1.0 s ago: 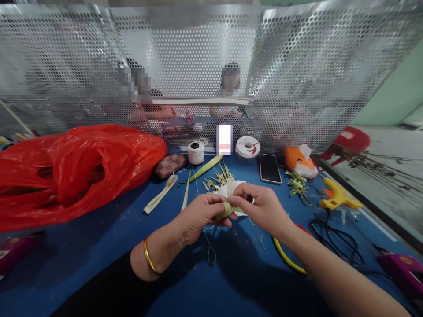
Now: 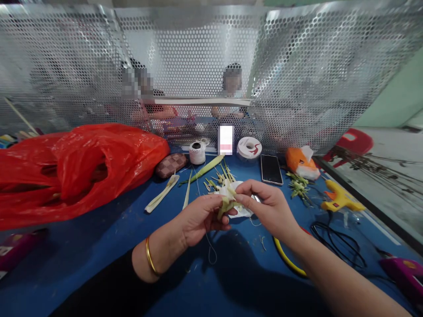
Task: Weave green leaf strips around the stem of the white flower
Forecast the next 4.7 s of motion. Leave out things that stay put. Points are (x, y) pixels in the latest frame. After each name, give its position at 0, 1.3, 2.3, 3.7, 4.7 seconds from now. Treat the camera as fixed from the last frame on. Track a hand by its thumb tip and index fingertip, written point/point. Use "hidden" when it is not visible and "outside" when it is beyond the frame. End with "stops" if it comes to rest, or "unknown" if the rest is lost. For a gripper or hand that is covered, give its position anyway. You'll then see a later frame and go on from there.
white flower with woven green leaf strips: (227, 203) (229, 206) (230, 205) (232, 201) (221, 191)
left hand: (230, 200)/(234, 201) (226, 202)/(236, 206) (231, 194)/(241, 204) (231, 195)/(236, 202) (216, 177)/(228, 181)
right hand: (237, 195)/(239, 201) (240, 199)/(239, 207) (236, 200)/(239, 192) (240, 183)/(240, 182) (232, 214)/(239, 224)

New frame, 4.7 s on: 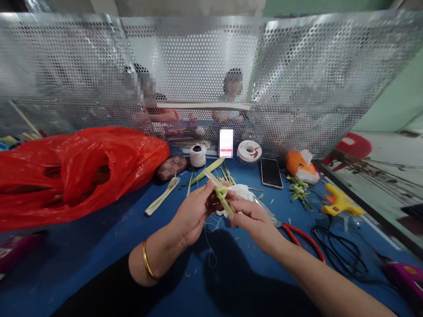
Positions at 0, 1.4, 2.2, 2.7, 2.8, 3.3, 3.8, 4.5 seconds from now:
white flower with woven green leaf strips: (221, 194) (222, 191) (223, 194) (234, 207) (235, 211) (239, 223) (243, 232) (248, 242)
left hand: (217, 180)/(228, 185) (222, 188)/(223, 184) (220, 189)/(225, 193) (235, 197)/(236, 213) (239, 202)/(241, 217) (244, 218)/(236, 228) (251, 220)/(250, 246) (260, 237)/(255, 269)
right hand: (232, 218)/(239, 228) (222, 215)/(228, 226) (236, 200)/(242, 208) (235, 193)/(236, 202) (234, 196)/(236, 204) (227, 206)/(227, 212) (230, 199)/(234, 205) (230, 202)/(233, 207)

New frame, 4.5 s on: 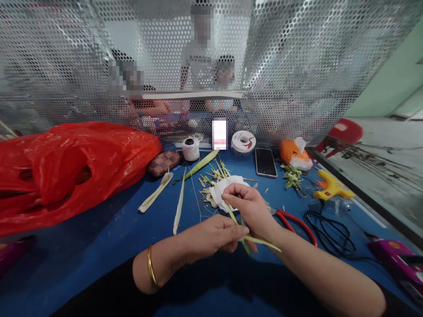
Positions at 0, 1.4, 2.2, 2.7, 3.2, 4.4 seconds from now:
white flower with woven green leaf strips: (241, 233) (225, 216) (221, 173) (220, 174) (222, 184) (224, 184)
left hand: (252, 228)/(248, 259) (237, 210)/(240, 224) (229, 177)/(233, 180) (225, 173)/(224, 169) (234, 181)/(231, 189) (230, 182)/(231, 183)
right hand: (222, 194)/(226, 200) (226, 188)/(232, 197) (219, 186)/(213, 186) (218, 193)/(224, 205) (232, 172)/(235, 187) (233, 173)/(233, 176)

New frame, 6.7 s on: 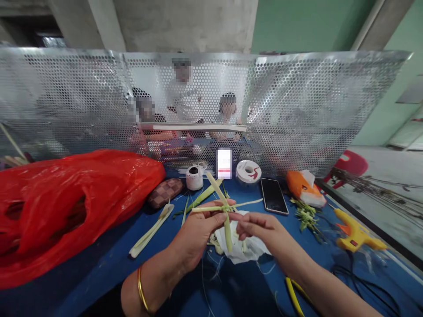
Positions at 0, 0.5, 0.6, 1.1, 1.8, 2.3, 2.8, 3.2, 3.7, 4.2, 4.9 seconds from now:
white flower with woven green leaf strips: (226, 210) (231, 218) (230, 218) (224, 211) (234, 229) (244, 248) (249, 258) (253, 267) (254, 268) (248, 248) (232, 226)
left hand: (232, 214)/(234, 203) (239, 221)/(238, 212) (238, 221)/(237, 213) (226, 213)/(228, 208) (240, 227)/(235, 234) (254, 251)/(250, 256) (253, 252)/(264, 268) (259, 261)/(264, 276) (263, 269)/(268, 290) (253, 239)/(256, 253) (236, 217)/(231, 237)
right hand: (237, 225)/(240, 234) (231, 234)/(236, 252) (231, 234)/(236, 253) (240, 220)/(240, 219) (249, 210)/(251, 226) (239, 226)/(242, 235) (257, 204)/(239, 210) (239, 247)/(240, 244) (237, 234)/(247, 240) (242, 210)/(238, 219) (235, 228)/(244, 242)

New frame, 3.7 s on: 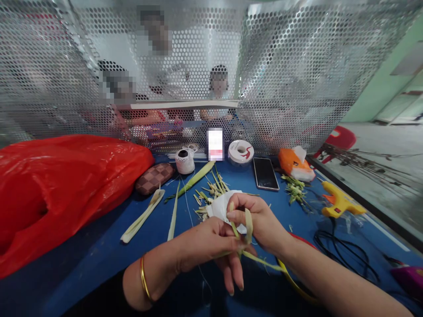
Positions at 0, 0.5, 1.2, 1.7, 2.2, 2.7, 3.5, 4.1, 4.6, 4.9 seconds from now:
white flower with woven green leaf strips: (243, 244) (238, 225) (221, 207) (220, 203) (223, 215) (217, 197) (219, 204) (231, 223) (231, 228) (216, 197)
left hand: (251, 244)/(256, 261) (242, 218)/(245, 229) (225, 197)/(220, 218) (220, 196)/(226, 203) (233, 215)/(229, 219) (224, 201)/(227, 195) (226, 207)/(224, 199) (237, 219)/(240, 226) (245, 230)/(241, 238) (222, 195)/(223, 197)
right hand: (226, 214)/(236, 219) (232, 190)/(228, 200) (225, 208)/(233, 221) (228, 202)/(226, 203) (233, 201)/(234, 212) (224, 205)/(225, 219) (212, 225)/(222, 244) (233, 200)/(239, 212) (232, 202)/(238, 217) (239, 185)/(232, 186)

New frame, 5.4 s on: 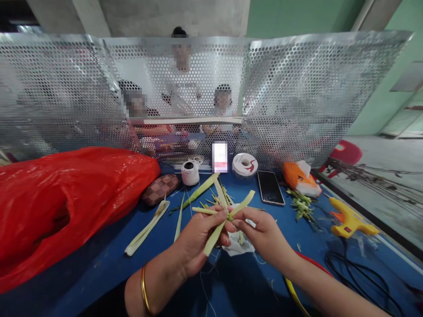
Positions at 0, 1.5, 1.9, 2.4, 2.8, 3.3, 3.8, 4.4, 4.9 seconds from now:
white flower with woven green leaf strips: (228, 217) (228, 230) (232, 220) (226, 216) (229, 226) (234, 233) (236, 240) (237, 226) (228, 209)
left hand: (230, 210)/(230, 214) (239, 232)/(233, 235) (235, 226)/(235, 220) (233, 220)/(232, 214) (238, 223)/(233, 223) (242, 230)/(239, 233) (248, 242)/(243, 246) (246, 236)/(241, 233) (229, 209)/(232, 211)
right hand: (234, 220)/(230, 228) (240, 217)/(239, 231) (250, 203)/(247, 192) (232, 239)/(220, 239) (232, 251)/(223, 250) (243, 211)/(242, 218) (241, 216)/(246, 231) (243, 202)/(249, 220) (243, 202)/(241, 207)

